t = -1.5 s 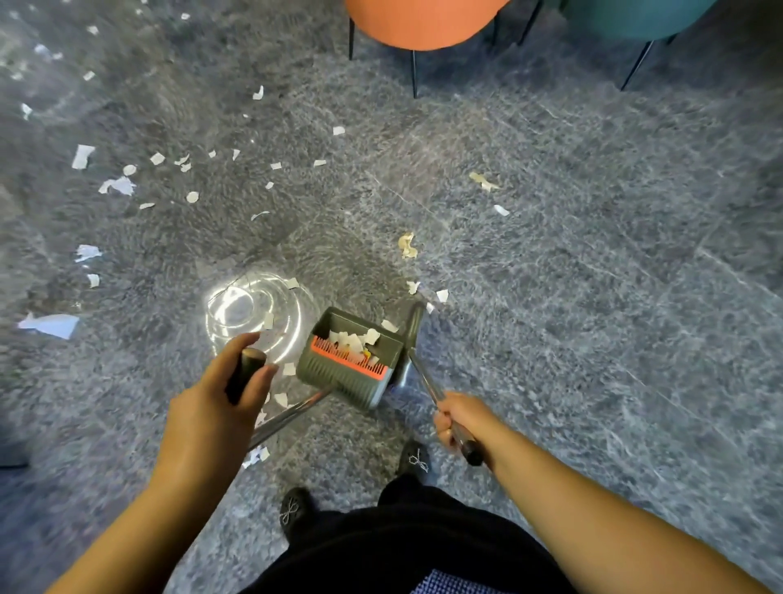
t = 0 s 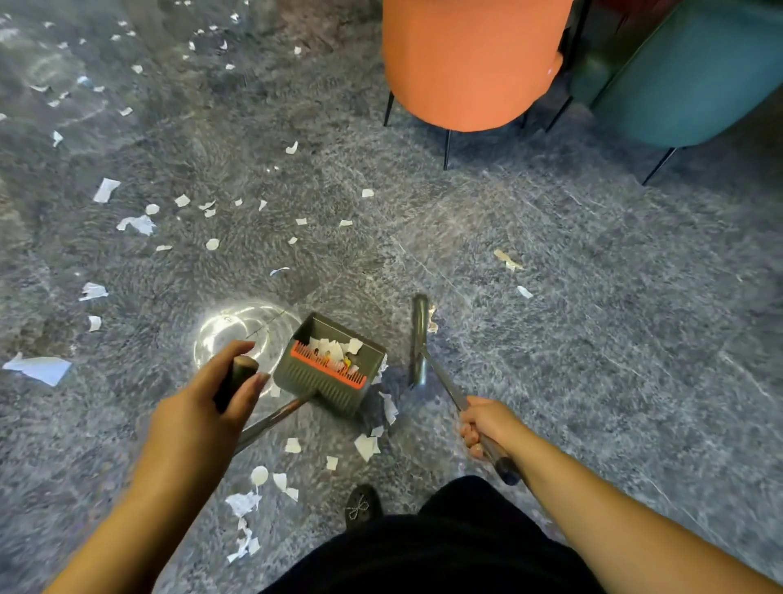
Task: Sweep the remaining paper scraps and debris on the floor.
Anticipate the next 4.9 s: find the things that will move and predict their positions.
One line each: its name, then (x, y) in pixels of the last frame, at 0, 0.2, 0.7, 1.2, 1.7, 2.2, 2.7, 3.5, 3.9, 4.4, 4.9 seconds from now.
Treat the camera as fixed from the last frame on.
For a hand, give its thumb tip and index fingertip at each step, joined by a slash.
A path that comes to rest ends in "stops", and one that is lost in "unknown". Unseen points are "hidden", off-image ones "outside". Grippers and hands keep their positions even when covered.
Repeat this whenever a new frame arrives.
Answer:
green dustpan with orange comb: (329, 364) (358, 325) (440, 265) (430, 303) (436, 340) (503, 268) (580, 200) (573, 180) (540, 226) (482, 406) (453, 533)
broom with metal handle: (421, 344) (451, 313) (483, 263) (453, 282) (436, 316) (516, 234) (579, 186) (557, 206) (493, 258) (430, 331) (376, 403)
pile of paper scraps: (333, 352) (362, 313) (438, 254) (426, 292) (431, 326) (500, 257) (577, 192) (568, 172) (533, 218) (470, 395) (439, 524)
crumpled yellow scrap: (432, 320) (428, 316) (464, 280) (457, 288) hidden hidden hidden hidden hidden (459, 350) (412, 443)
tan paper strip: (507, 260) (507, 260) (507, 260) (507, 260) (507, 260) (507, 260) (507, 260) (476, 267) (415, 316) (369, 355) hidden
left hand: (261, 381)/(253, 347) (294, 327)/(285, 298) (379, 286)/(358, 265) (389, 355)/(362, 333) (402, 384)/(366, 363) (464, 297)/(444, 278) (549, 217)/(530, 202) (561, 198)/(526, 194) (529, 270)/(506, 255) (492, 496)/(461, 493) outside
right hand: (466, 424)/(455, 402) (496, 383)/(490, 358) (537, 297)/(532, 296) (503, 306)/(498, 312) (505, 331)/(493, 334) (575, 265)/(562, 265) (640, 214)/(623, 215) (613, 225)/(605, 224) (557, 263)/(547, 266) (487, 331)/(490, 327) (434, 369)/(438, 366)

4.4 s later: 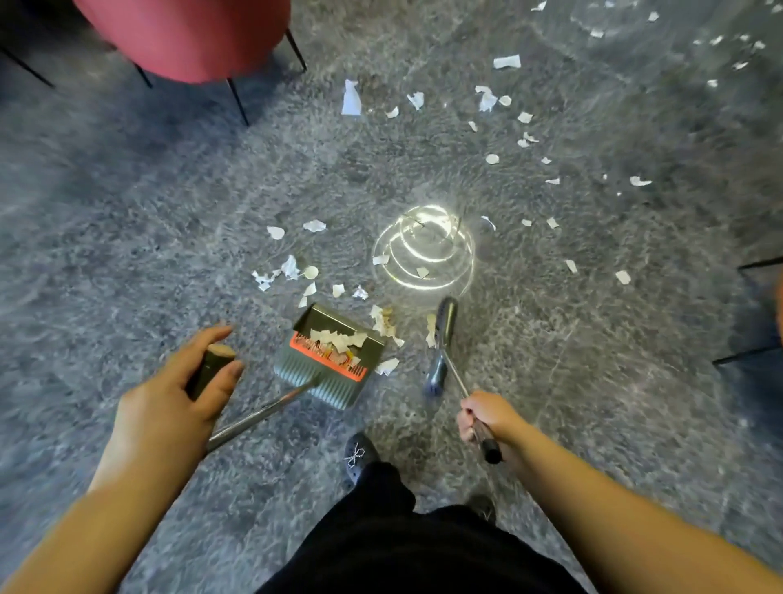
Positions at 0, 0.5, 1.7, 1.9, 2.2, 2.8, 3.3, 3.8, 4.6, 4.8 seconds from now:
green dustpan with orange comb: (328, 356) (217, 353) (222, 329) (225, 342) (225, 368) (234, 314) (246, 210) (237, 184) (210, 216) (193, 216)
broom with metal handle: (442, 344) (350, 303) (306, 241) (303, 246) (301, 263) (320, 227) (314, 154) (291, 160) (246, 205) (253, 190)
pile of paper scraps: (336, 342) (223, 339) (225, 316) (229, 328) (231, 354) (238, 301) (252, 200) (243, 173) (204, 196) (201, 204)
crumpled yellow scrap: (383, 322) (285, 299) (249, 213) (243, 210) (328, 266) (328, 266) (328, 266) (327, 260) hidden hidden
tan paper strip: (431, 329) hidden (333, 241) (331, 239) (332, 240) (332, 240) (332, 240) (325, 237) hidden hidden
left hand: (237, 367)/(233, 332) (126, 381)/(115, 347) (163, 364)/(139, 331) (154, 373)/(131, 342) (162, 385)/(145, 355) (170, 280)/(161, 268) (191, 180)/(183, 172) (192, 160)/(182, 149) (180, 171)/(172, 157) (161, 185)/(170, 178)
right hand: (464, 413)/(467, 411) (400, 354)/(400, 353) (361, 269)/(361, 264) (370, 280)/(365, 271) (366, 292)/(361, 285) (374, 263)/(378, 263) (375, 186)/(369, 177) (353, 187)/(345, 187) (314, 238)/(312, 241) (328, 227)/(329, 233)

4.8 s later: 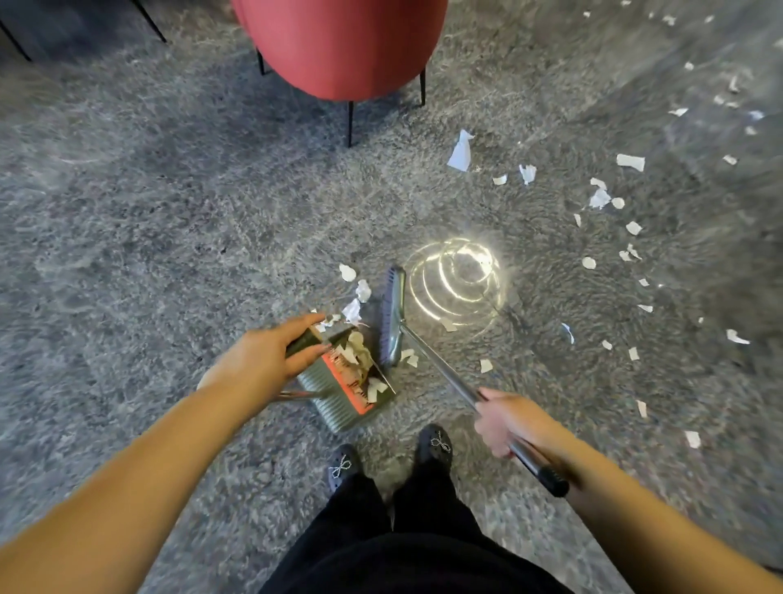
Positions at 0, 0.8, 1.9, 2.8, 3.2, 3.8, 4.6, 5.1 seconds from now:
green dustpan with orange comb: (346, 381) (343, 372) (339, 379) (257, 356) (263, 293) (241, 263) (208, 289) (182, 272)
broom with metal handle: (394, 317) (391, 336) (367, 337) (374, 280) (366, 241) (321, 244) (257, 271) (300, 241)
pile of paper scraps: (358, 366) (357, 360) (347, 363) (264, 341) (270, 279) (249, 252) (216, 276) (194, 264)
left hand: (326, 344)/(326, 312) (322, 335)/(325, 305) (325, 334)/(324, 302) (195, 319)/(197, 293) (216, 235)/(214, 217) (198, 209)/(201, 195) (169, 235)/(176, 211) (139, 219)/(156, 200)
right hand: (476, 407)/(467, 399) (441, 429)/(428, 413) (437, 419)/(427, 406) (438, 353)/(431, 335) (424, 296)/(418, 286) (378, 294)/(366, 284) (333, 338)/(324, 326) (339, 308)/(336, 296)

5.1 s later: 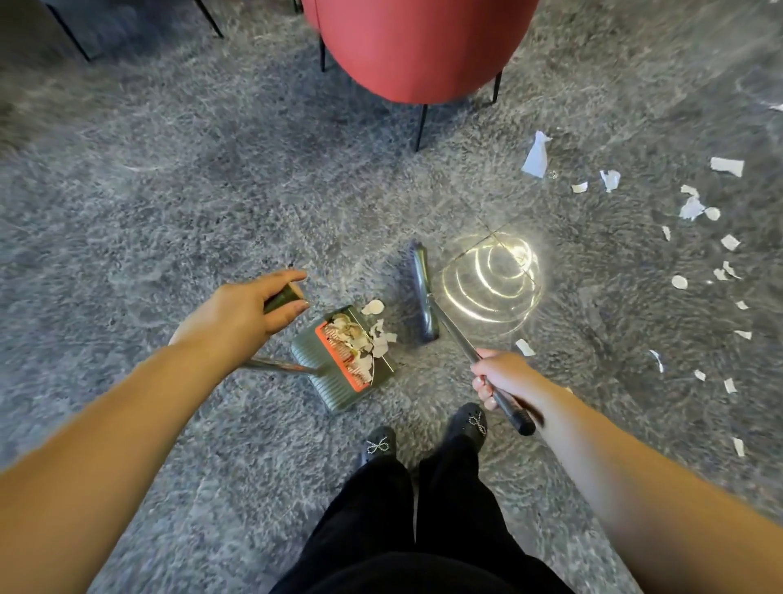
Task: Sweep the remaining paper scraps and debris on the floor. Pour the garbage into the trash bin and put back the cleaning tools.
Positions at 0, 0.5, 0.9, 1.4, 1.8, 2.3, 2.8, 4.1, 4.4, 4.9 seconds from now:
green dustpan with orange comb: (343, 358) (329, 352) (333, 346) (330, 346) (353, 375) (461, 505) outside hidden hidden hidden
broom with metal handle: (425, 293) (349, 308) (372, 288) (374, 297) (405, 334) (534, 443) outside hidden hidden hidden
pile of paper scraps: (354, 348) (337, 344) (342, 332) (340, 333) (366, 362) (482, 497) outside hidden hidden hidden
left hand: (304, 304)/(306, 271) (298, 299)/(302, 267) (293, 301)/(294, 270) (296, 302)/(296, 272) (321, 338)/(324, 308) (420, 452)/(425, 452) outside unknown
right hand: (476, 374)/(464, 354) (432, 388)/(414, 369) (461, 371)/(449, 355) (441, 364)/(428, 342) (470, 438)/(458, 407) outside/(552, 566) outside unknown

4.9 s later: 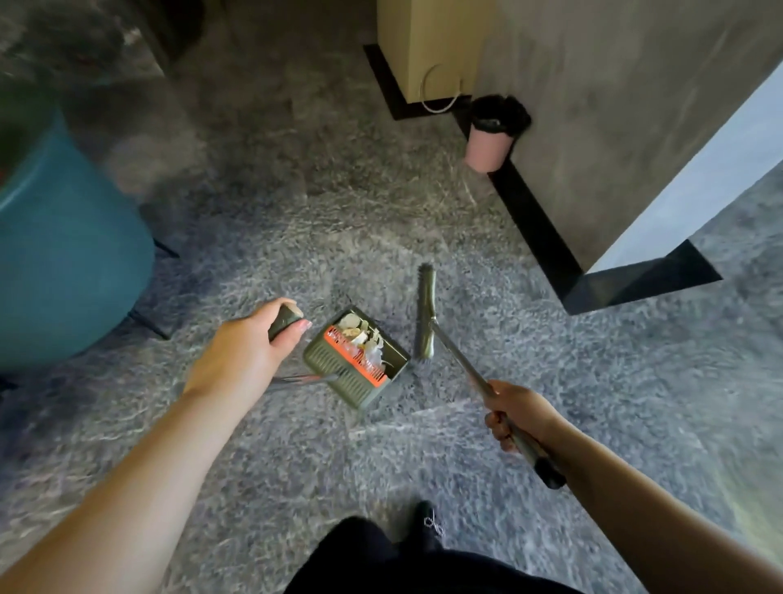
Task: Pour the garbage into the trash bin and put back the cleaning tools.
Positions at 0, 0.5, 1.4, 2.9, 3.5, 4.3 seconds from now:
green dustpan with orange comb: (356, 358) (378, 156) (460, 13) outside stops
broom with metal handle: (427, 312) (432, 157) (490, 21) outside outside outside
pile of paper scraps: (363, 343) (384, 149) (466, 8) outside outside outside
left hand: (305, 321)/(296, 310) (353, 123)/(346, 122) outside outside outside outside
right hand: (487, 402)/(480, 398) (470, 224)/(466, 218) (508, 73)/(506, 61) (578, 21)/(574, 22) (578, 29)/(575, 32) (580, 33)/(576, 37)

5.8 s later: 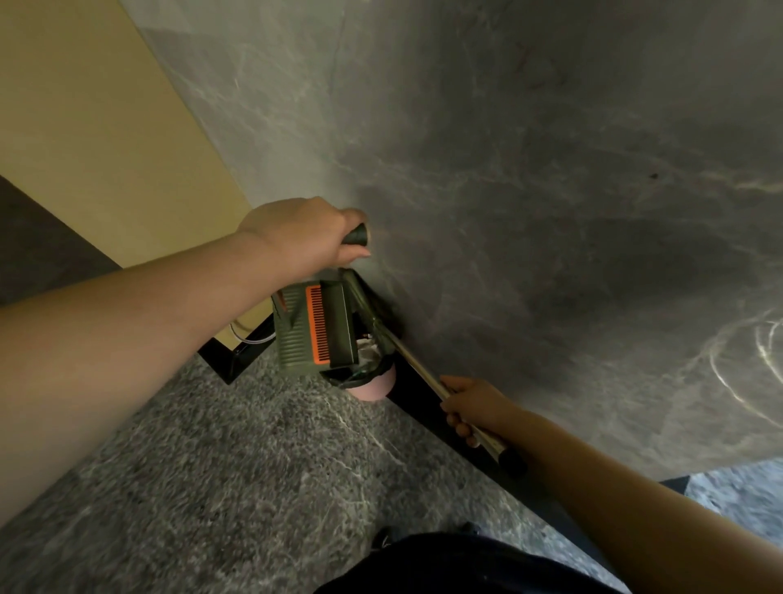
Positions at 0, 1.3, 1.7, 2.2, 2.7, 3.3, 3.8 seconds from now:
green dustpan with orange comb: (316, 326) (67, 397) (93, 347) (94, 303) (127, 303) (171, 285) (194, 275)
broom with metal handle: (373, 320) (173, 335) (177, 294) (190, 295) (215, 310) (241, 298) (251, 286)
left hand: (368, 245)/(359, 213) (25, 283)/(37, 265) (47, 254)/(54, 242) (78, 254)/(92, 242) (116, 260)/(131, 250) (161, 250)/(173, 245) (200, 239)/(208, 234)
right hand: (444, 405)/(436, 388) (218, 423)/(214, 413) (214, 368)/(222, 353) (196, 352)/(202, 350) (202, 369)/(211, 357) (246, 336)/(238, 332) (257, 322)/(252, 317)

